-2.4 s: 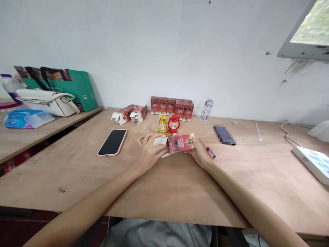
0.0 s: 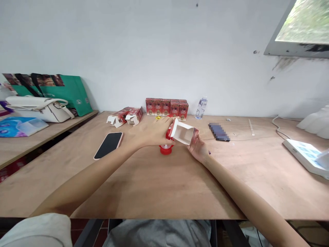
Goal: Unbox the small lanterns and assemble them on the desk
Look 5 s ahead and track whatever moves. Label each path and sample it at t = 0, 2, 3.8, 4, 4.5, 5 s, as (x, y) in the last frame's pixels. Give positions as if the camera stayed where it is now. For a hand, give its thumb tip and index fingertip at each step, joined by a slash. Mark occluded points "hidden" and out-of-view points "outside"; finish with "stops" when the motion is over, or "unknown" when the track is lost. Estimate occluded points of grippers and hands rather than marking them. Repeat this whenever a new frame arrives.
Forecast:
red cardboard lantern box: (184, 133) (160, 90) (160, 92) (158, 91) (158, 98) (160, 78)
right hand: (197, 132)/(192, 133) (163, 106)/(166, 87) (176, 102)/(173, 94) (173, 102)/(173, 96) (171, 97)/(169, 99) (176, 94)/(177, 90)

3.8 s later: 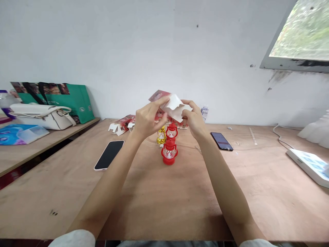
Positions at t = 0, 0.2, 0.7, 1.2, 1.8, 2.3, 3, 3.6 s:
red cardboard lantern box: (168, 104) (166, 103) (167, 110) (169, 90) (135, 93) (132, 103) (127, 117) (127, 117)
left hand: (165, 114)/(170, 99) (169, 118)/(175, 100) (161, 109)/(159, 107) (158, 103)/(155, 91) (131, 107)/(122, 105) unknown
right hand: (181, 112)/(178, 104) (178, 112)/(178, 106) (177, 108)/(174, 109) (182, 104)/(182, 101) (176, 114)/(177, 110) (168, 156)/(179, 142) (172, 157)/(178, 144) (178, 152)/(177, 155)

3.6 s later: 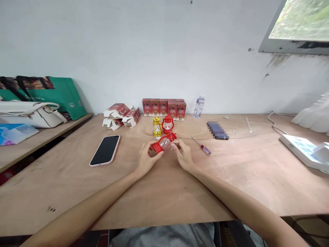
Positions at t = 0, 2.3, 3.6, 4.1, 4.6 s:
small red lantern: (163, 143) (154, 141) (155, 151) (156, 148) (159, 152)
left hand: (162, 152)/(159, 143) (146, 139)/(145, 140) (163, 156)/(164, 146) (159, 152)/(158, 141) (165, 158)/(162, 143)
right hand: (173, 144)/(172, 147) (187, 132)/(186, 137) (163, 155)/(162, 156) (174, 141)/(173, 143) (182, 136)/(181, 139)

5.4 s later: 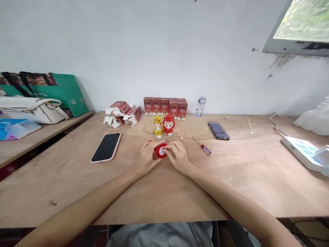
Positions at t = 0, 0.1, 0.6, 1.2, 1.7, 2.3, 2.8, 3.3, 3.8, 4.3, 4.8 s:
small white battery cover: (162, 151) (162, 151) (162, 153) (162, 153) (163, 150) (173, 143) (181, 137) stops
left hand: (164, 155)/(163, 143) (164, 155)/(164, 143) (164, 157)/(166, 146) (164, 157)/(165, 146) (164, 154)/(163, 143) (166, 158)/(163, 150) (163, 154)/(162, 143) stops
right hand: (165, 150)/(163, 150) (165, 150)/(164, 150) (165, 151)/(165, 153) (163, 150)/(164, 152) (164, 150)/(165, 152) (180, 131)/(181, 132) (177, 139)/(177, 139) (165, 152)/(165, 154) (166, 153)/(165, 156) (167, 155)/(165, 157) (166, 155)/(163, 155)

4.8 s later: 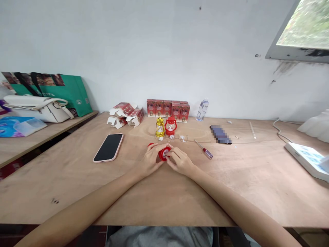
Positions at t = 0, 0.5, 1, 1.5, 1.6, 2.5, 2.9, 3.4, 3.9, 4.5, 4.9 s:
right hand: (168, 157)/(165, 157) (167, 156)/(165, 157) (168, 156)/(166, 157) (167, 157)/(165, 156) (167, 157)/(165, 156) (167, 156)/(167, 157) (170, 154)/(169, 154) (186, 138)/(186, 140) (168, 152)/(167, 152) (165, 154)/(167, 158) (165, 154)/(165, 155)

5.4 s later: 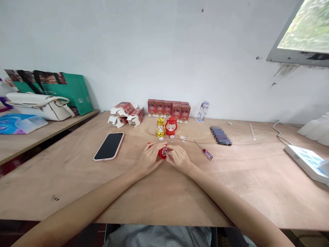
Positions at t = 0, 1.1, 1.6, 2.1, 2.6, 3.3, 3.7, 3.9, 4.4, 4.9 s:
small red lantern: (160, 151) (157, 150) (156, 149) (169, 123) (184, 122) (185, 127) stops
left hand: (163, 156)/(167, 146) (163, 155)/(167, 145) (163, 153)/(166, 142) (176, 133)/(186, 131) (189, 129)/(187, 131) (182, 130)/(187, 132) (191, 116)/(192, 112) (183, 105)/(182, 101) (179, 115)/(179, 106) (179, 110)/(179, 101)
right hand: (168, 153)/(166, 157) (165, 155)/(162, 154) (188, 137)/(186, 139) (186, 137)/(183, 136) (193, 135)/(190, 133) (192, 137)/(192, 132) (190, 139)/(188, 135) (189, 139)/(188, 134) (189, 139)/(187, 134) (189, 137)/(188, 132)

